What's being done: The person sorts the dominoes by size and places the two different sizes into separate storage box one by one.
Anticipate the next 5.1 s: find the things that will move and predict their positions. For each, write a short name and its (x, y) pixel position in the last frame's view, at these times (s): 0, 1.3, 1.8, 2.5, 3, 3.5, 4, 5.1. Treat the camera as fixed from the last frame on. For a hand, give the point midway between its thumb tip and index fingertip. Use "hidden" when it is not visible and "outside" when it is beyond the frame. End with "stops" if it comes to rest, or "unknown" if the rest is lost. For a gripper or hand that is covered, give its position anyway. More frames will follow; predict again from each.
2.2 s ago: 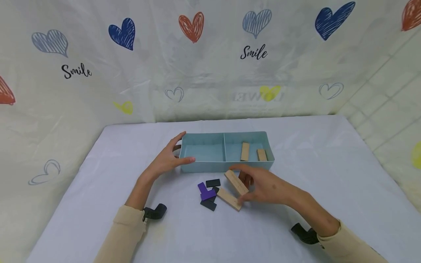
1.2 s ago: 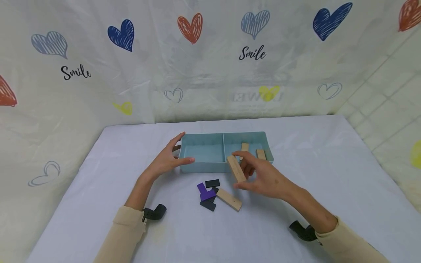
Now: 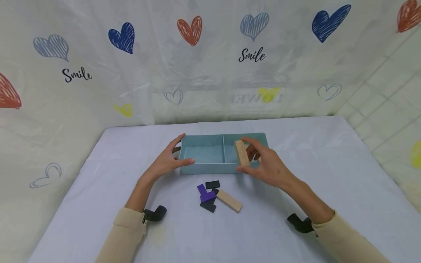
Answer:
long wooden block: (241, 153) (246, 147) (232, 156) stops
right hand: (245, 155) (250, 148) (249, 148) (244, 157) (243, 163) (240, 168) (237, 177) (234, 196)

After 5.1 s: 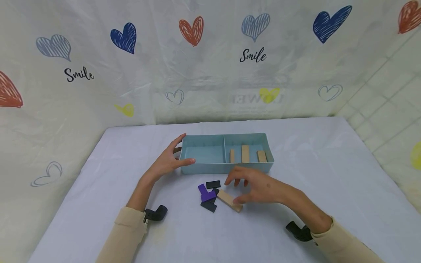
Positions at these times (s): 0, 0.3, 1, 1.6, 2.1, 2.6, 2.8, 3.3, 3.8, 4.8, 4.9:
long wooden block: (230, 201) (230, 201) (230, 201) (230, 201) (231, 202) (228, 201) (228, 198) (226, 188) (228, 178) (231, 162) (231, 161)
right hand: (235, 196) (235, 200) (235, 204) (234, 205) (234, 205) (232, 204) (231, 201) (230, 192) (231, 184) (233, 168) (234, 166)

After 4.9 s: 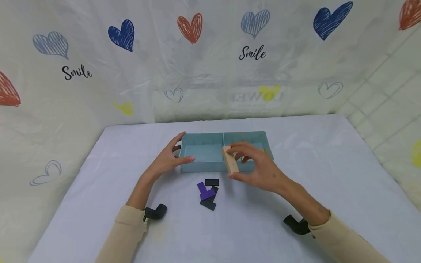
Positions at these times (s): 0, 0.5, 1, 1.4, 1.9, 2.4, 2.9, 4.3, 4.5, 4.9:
long wooden block: (231, 160) (237, 150) (241, 147) (244, 144) (248, 141) (251, 140) (246, 150) stops
right hand: (233, 165) (241, 155) (244, 150) (248, 147) (252, 144) (254, 142) (255, 141) (235, 164) (232, 167) (229, 172)

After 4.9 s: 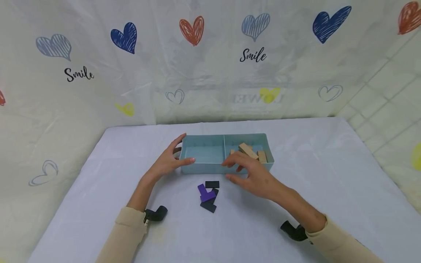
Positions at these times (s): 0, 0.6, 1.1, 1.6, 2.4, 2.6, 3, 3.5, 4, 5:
small black domino: (212, 184) (212, 184) (212, 184) (212, 184) (211, 183) (213, 185) (213, 186) (217, 189) (223, 188) (215, 177)
right hand: (230, 173) (225, 179) (223, 183) (221, 187) (221, 192) (221, 192) (219, 192) (221, 195) (222, 195) (218, 183)

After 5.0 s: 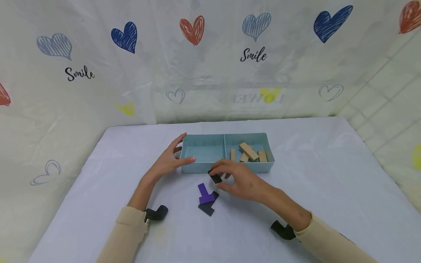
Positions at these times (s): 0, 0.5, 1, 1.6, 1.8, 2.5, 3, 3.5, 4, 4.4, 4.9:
small black domino: (215, 177) (216, 170) (215, 166) (217, 155) (218, 153) (221, 146) (219, 157) stops
right hand: (218, 182) (218, 176) (218, 171) (220, 160) (221, 157) (223, 150) (223, 150) (223, 152) (222, 158) (221, 161) (219, 166)

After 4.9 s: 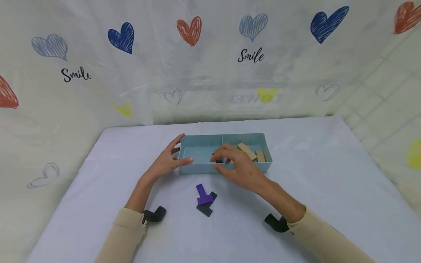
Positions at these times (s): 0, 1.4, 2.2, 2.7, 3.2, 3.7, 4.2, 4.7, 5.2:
small purple domino: (205, 199) (205, 199) (205, 199) (204, 199) (204, 199) (204, 199) (203, 200) (202, 194) (201, 184)
right hand: (217, 166) (211, 185) (209, 195) (208, 199) (210, 203) (210, 203) (210, 202) (209, 198) (208, 188)

